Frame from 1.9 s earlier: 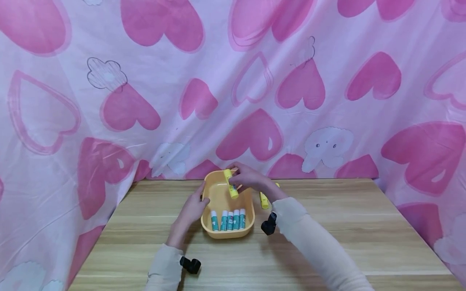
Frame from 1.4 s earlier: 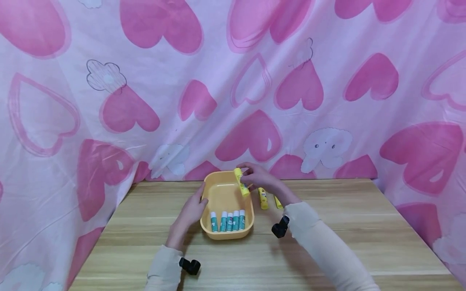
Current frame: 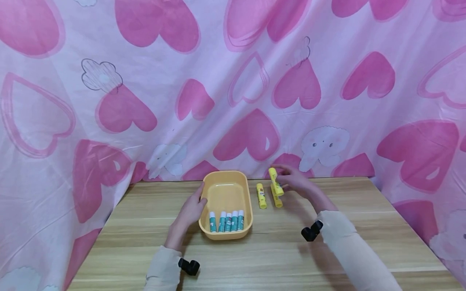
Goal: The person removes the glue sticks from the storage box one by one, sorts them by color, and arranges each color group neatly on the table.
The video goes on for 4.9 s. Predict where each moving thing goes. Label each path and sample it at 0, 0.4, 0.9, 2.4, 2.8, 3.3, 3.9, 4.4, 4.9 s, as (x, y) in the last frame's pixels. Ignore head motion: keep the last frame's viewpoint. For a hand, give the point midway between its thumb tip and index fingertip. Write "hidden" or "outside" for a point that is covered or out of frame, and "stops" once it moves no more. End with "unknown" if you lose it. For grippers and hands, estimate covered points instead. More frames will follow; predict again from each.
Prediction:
yellow glue stick: (276, 182) (286, 185) (291, 190) (296, 194) stops
right hand: (275, 173) (286, 176) (289, 181) (295, 185) (291, 180) (284, 179) (268, 184) (256, 186) (245, 193)

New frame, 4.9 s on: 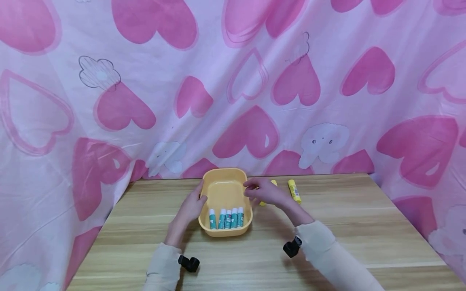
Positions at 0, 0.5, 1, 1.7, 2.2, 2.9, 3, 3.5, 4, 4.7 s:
green glue stick with white cap: (240, 217) (240, 217) (240, 217) (240, 217) (235, 219) (233, 218) (234, 217) (239, 206) (249, 201) (263, 205)
right hand: (245, 190) (236, 196) (231, 201) (231, 208) (226, 213) (227, 216) (227, 214) (233, 200) (244, 195) (258, 198)

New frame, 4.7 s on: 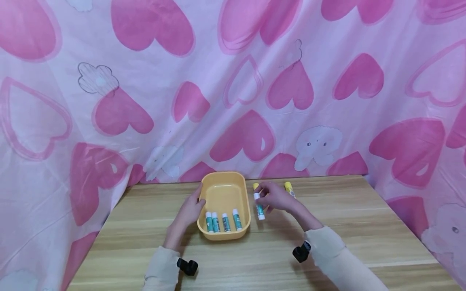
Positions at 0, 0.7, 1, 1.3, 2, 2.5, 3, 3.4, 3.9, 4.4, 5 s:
green glue stick with white cap: (259, 207) (260, 219) (261, 222) stops
right hand: (255, 200) (257, 212) (256, 215) (257, 215) (258, 217) (260, 213) (257, 205) (252, 199) (241, 198) (232, 202) (229, 208)

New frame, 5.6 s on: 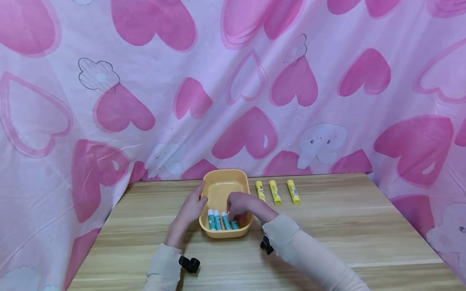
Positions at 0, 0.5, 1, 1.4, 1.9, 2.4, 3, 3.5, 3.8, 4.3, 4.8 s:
green glue stick with white cap: (234, 222) (232, 221) (236, 212) (239, 208) (249, 203) (267, 206) (276, 209) (280, 213) (278, 215) stops
right hand: (229, 219) (227, 220) (229, 207) (233, 201) (246, 195) (262, 196) (269, 200) (273, 206) (270, 210) (271, 210) (272, 202)

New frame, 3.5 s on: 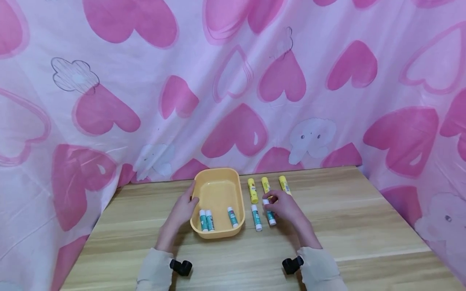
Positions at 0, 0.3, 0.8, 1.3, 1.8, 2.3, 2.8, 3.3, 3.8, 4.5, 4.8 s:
right hand: (264, 204) (262, 208) (263, 208) (263, 200) (260, 197) (245, 193) (229, 195) (220, 200) (219, 208) (217, 214) (218, 221)

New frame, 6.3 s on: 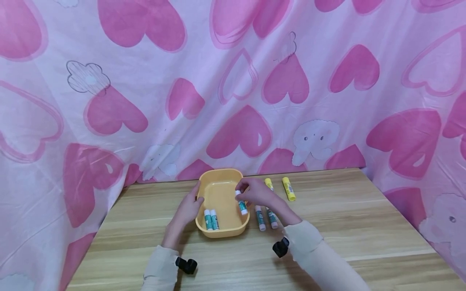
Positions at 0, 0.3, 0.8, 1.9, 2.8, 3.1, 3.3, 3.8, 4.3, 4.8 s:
green glue stick with white cap: (241, 203) (248, 201) (261, 203) (284, 212) (285, 214) (285, 214) (285, 214) (285, 214) (285, 214) hidden
right hand: (237, 196) (244, 194) (256, 195) (279, 205) (281, 203) (278, 198) (275, 197) (264, 193) (251, 192) (239, 191)

